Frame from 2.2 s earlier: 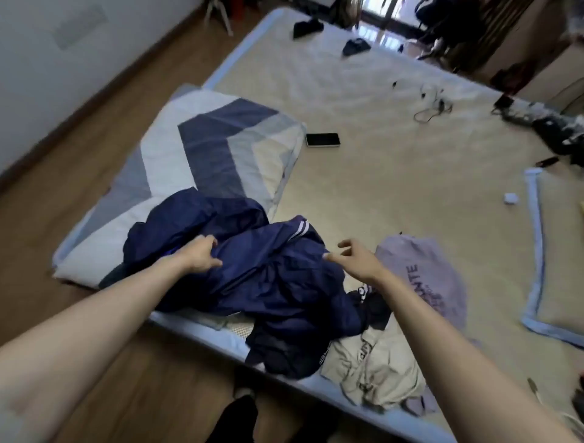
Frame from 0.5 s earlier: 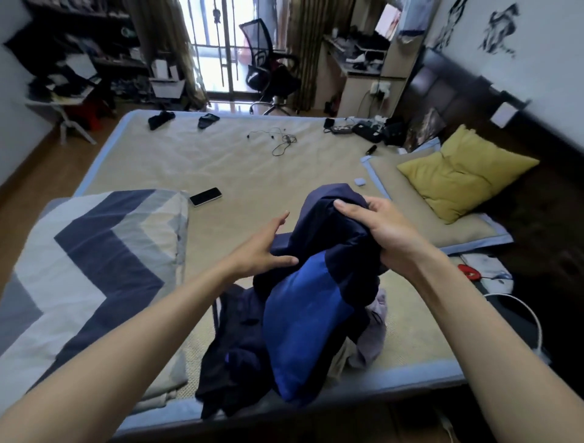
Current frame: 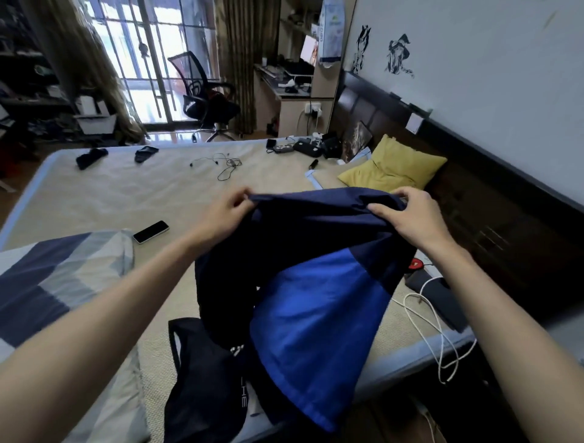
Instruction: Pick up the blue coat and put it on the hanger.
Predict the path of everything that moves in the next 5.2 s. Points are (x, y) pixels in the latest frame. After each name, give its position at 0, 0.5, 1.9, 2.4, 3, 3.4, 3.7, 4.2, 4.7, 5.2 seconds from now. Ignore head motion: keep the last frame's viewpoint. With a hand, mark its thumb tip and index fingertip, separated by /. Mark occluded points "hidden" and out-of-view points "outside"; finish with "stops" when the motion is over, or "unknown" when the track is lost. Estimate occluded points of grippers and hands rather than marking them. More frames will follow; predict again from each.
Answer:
navy and blue jacket with white stripes: (306, 292) (275, 298) (319, 312) (340, 308) (353, 281) (395, 276) (411, 281) (395, 263) (453, 272) outside
left hand: (253, 202)/(259, 207) (309, 141)/(309, 147) (354, 219)/(346, 228) (295, 315)/(288, 310) (330, 176)/(327, 148) (376, 290)/(369, 281) (378, 225)/(399, 217) (526, 174)/(485, 186) (517, 153)/(487, 155) outside
right hand: (368, 207)/(382, 203) (239, 224)/(244, 216) (357, 231)/(366, 180) (386, 187)/(382, 189) (351, 201)/(352, 203) (455, 147)/(433, 158) (498, 163)/(478, 182) (393, 288)/(403, 267) (569, 264)/outside outside

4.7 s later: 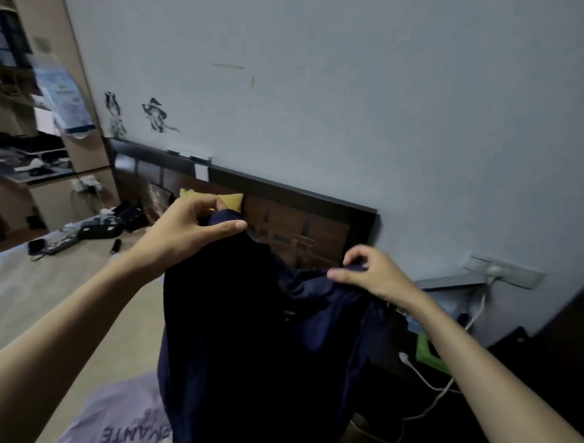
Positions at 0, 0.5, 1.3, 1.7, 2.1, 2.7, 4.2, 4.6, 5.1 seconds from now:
navy and blue jacket with white stripes: (260, 343) (409, 264) outside outside outside outside outside outside outside
left hand: (246, 222)/(230, 228) (414, 161)/(396, 167) outside outside outside outside outside outside outside
right hand: (329, 277)/(345, 269) (476, 212)/(501, 218) outside outside outside unknown

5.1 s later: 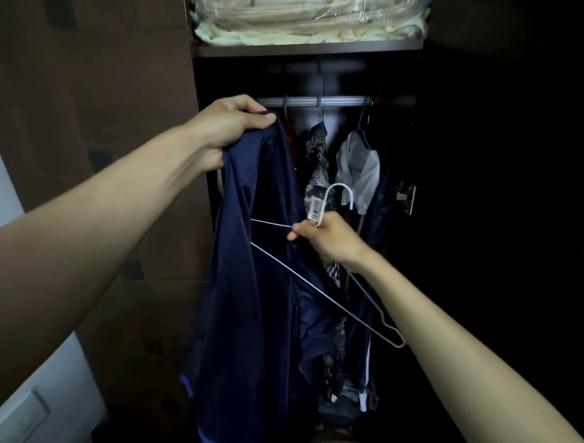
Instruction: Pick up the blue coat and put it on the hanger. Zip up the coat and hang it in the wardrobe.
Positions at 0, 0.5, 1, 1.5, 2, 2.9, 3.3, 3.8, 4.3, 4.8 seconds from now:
navy and blue jacket with white stripes: (255, 288) (232, 277) (218, 296) (195, 283) (166, 292) (257, 283) (259, 281) (226, 304) (202, 308) (214, 308)
white wire hanger with barcode tag: (315, 260) (296, 228) (285, 234) (270, 188) (194, 195) (236, 167) (264, 162) (257, 147) (249, 156) (270, 166)
left hand: (274, 119)/(266, 117) (222, 147)/(217, 135) (237, 187)/(218, 181) (212, 145)/(199, 150) (115, 152)/(104, 157) (198, 171)/(191, 190) (181, 187)/(228, 169) (229, 189)/(189, 179) (207, 166)/(189, 167) (204, 176)/(218, 155)
right hand: (295, 225)/(291, 239) (300, 180)/(287, 188) (274, 188)/(269, 204) (242, 308)/(276, 287) (295, 239)/(296, 236) (235, 218)/(227, 184) (254, 203)/(246, 183) (224, 191)/(224, 183) (209, 202)/(209, 196) (224, 200)/(222, 198)

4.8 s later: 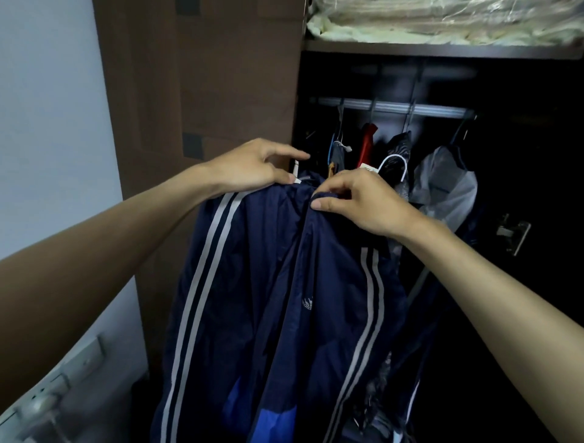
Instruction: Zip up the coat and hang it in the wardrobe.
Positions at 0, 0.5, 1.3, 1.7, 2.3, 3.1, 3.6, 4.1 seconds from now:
navy and blue jacket with white stripes: (283, 315) (296, 329) (330, 309) (316, 393) (302, 422) (313, 378) (314, 394) (314, 397)
white wire hanger with barcode tag: (374, 178) (405, 201) (463, 175) (447, 268) (404, 320) hidden hidden hidden
left hand: (296, 177)/(312, 157) (304, 210)/(305, 187) (300, 365)/(287, 364) (293, 322)/(278, 317) (317, 293)/(319, 279) (280, 327)/(282, 338) (308, 386)/(320, 386) (259, 328)/(274, 320)
right hand: (311, 204)/(309, 202) (327, 209)/(323, 206) (365, 179)/(365, 168) (375, 263)/(355, 278) (287, 320)/(293, 318) (322, 303)/(316, 301) (333, 294)/(326, 297) (346, 301)/(341, 306)

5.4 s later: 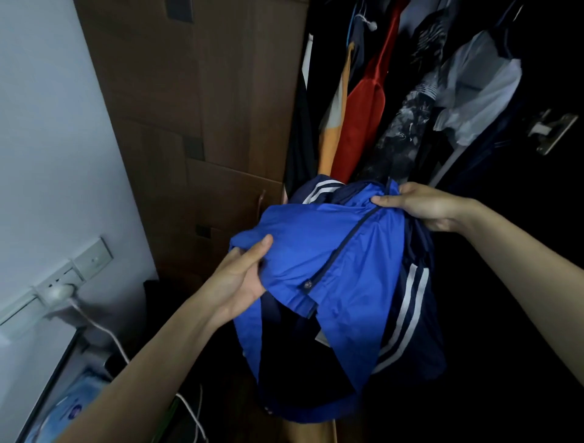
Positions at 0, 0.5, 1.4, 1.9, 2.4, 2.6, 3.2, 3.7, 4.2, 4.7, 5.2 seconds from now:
navy and blue jacket with white stripes: (338, 288) (340, 279) (321, 320) (305, 308) (300, 302) (298, 299) (293, 291) (289, 296) (285, 302) (289, 296) (288, 294)
white wire hanger with barcode tag: hidden hidden (431, 249) (416, 266) (417, 264) (414, 266) (406, 274) (403, 271) (402, 273) (403, 283) (399, 286)
left hand: (273, 238)/(289, 232) (326, 295)/(323, 287) (288, 247)/(291, 246) (307, 223)/(302, 228) (292, 229)/(290, 231) (297, 226)/(293, 231) (303, 233)/(302, 234) (289, 224)/(288, 229) (290, 231)/(289, 234) (294, 237)/(295, 242) (294, 242)/(295, 244)
right hand: (373, 202)/(370, 209) (363, 195)/(361, 203) (330, 232)/(351, 223) (306, 231)/(307, 245) (318, 231)/(311, 241) (318, 233)/(310, 241) (314, 219)/(304, 225) (308, 230)/(298, 235) (306, 232)/(297, 234) (311, 235)/(303, 237) (308, 236)/(301, 239)

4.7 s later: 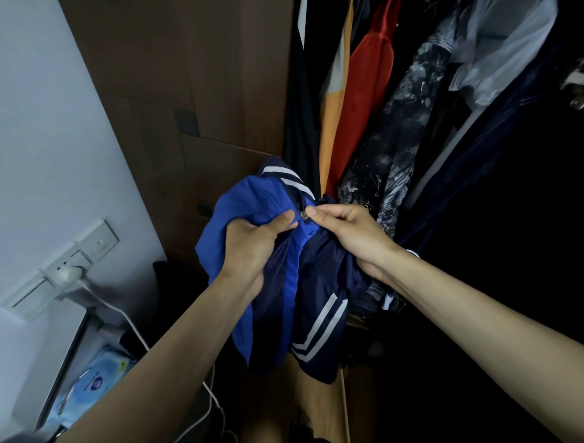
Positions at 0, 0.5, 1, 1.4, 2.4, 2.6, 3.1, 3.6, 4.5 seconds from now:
navy and blue jacket with white stripes: (287, 274) (287, 272) (275, 273) (267, 268) (281, 288) (280, 291) (279, 316) (279, 318) (279, 331)
white wire hanger with barcode tag: (409, 258) (405, 262) (380, 295) (374, 298) (393, 261) (395, 266) (385, 262) (388, 259) (365, 250)
left hand: (291, 213)/(292, 218) (291, 218)/(293, 220) (281, 214)/(284, 217) (278, 218)/(281, 221) (277, 230)/(285, 239) (283, 236)/(290, 250) (288, 258)/(270, 246) (275, 248)/(271, 255) (262, 246)/(260, 257)
right hand: (309, 210)/(302, 213) (307, 211)/(299, 215) (296, 211)/(291, 220) (291, 207)/(289, 221) (286, 216)/(284, 231) (285, 219)/(285, 235) (273, 237)/(270, 250) (280, 248)/(281, 259) (254, 261)/(256, 269)

